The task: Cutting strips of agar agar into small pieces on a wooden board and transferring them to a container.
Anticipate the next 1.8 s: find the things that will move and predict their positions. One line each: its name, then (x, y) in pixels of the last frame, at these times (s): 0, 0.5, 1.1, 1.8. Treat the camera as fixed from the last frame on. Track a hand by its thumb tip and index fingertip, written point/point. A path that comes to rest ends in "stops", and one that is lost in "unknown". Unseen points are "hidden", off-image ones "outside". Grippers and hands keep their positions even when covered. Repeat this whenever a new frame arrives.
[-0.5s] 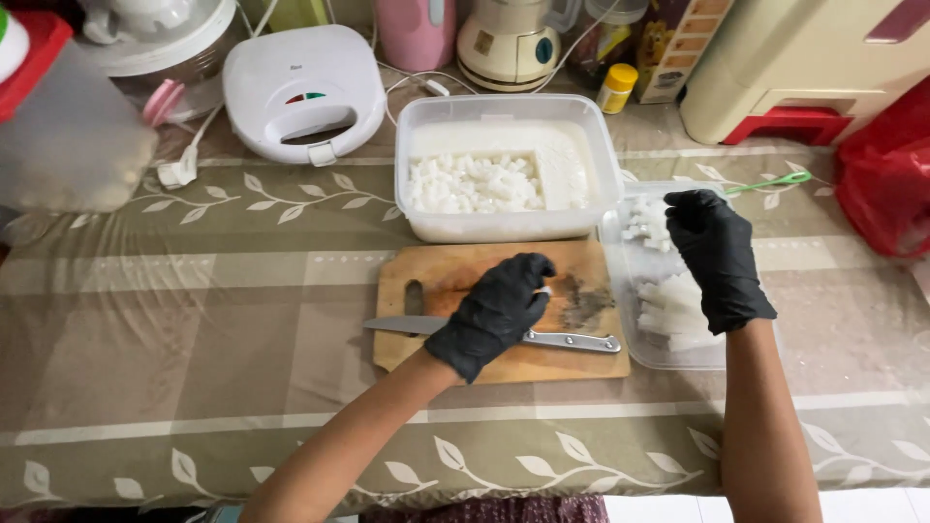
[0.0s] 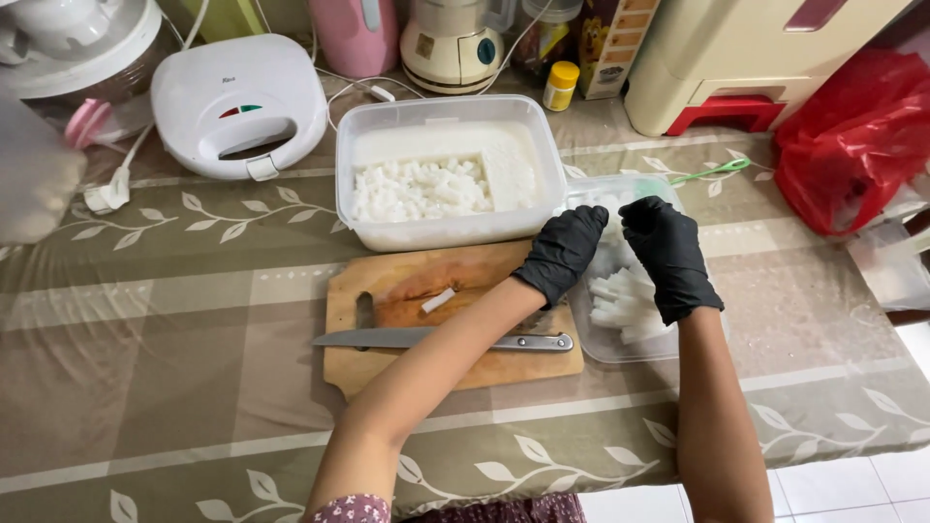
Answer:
left hand: (620, 240)/(623, 209) (621, 232)/(621, 202) (445, 278)/(440, 258) (441, 309)/(428, 290)
right hand: (622, 228)/(628, 208) (618, 227)/(634, 214) (629, 250)/(637, 234) (509, 271)/(498, 248)

